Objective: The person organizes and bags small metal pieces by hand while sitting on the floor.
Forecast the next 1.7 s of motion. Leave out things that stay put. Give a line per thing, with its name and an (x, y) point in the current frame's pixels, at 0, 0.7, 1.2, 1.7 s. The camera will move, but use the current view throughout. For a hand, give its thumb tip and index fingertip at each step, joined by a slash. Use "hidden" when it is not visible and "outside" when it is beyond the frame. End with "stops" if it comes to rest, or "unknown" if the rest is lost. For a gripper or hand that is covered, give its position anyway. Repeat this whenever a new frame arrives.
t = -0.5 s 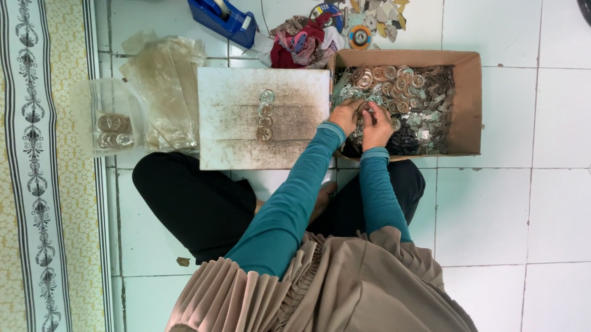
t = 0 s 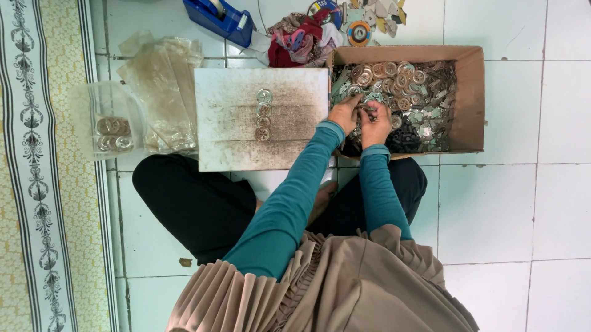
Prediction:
round silver metal piece: (363, 107) (287, 89) (266, 86) (264, 93)
left hand: (356, 109)/(363, 92) (282, 91)/(283, 86) (260, 86)/(262, 84) (360, 110)/(370, 103)
right hand: (362, 108)/(370, 102) (286, 91)/(290, 83) (268, 87)/(270, 79) (366, 100)/(368, 92)

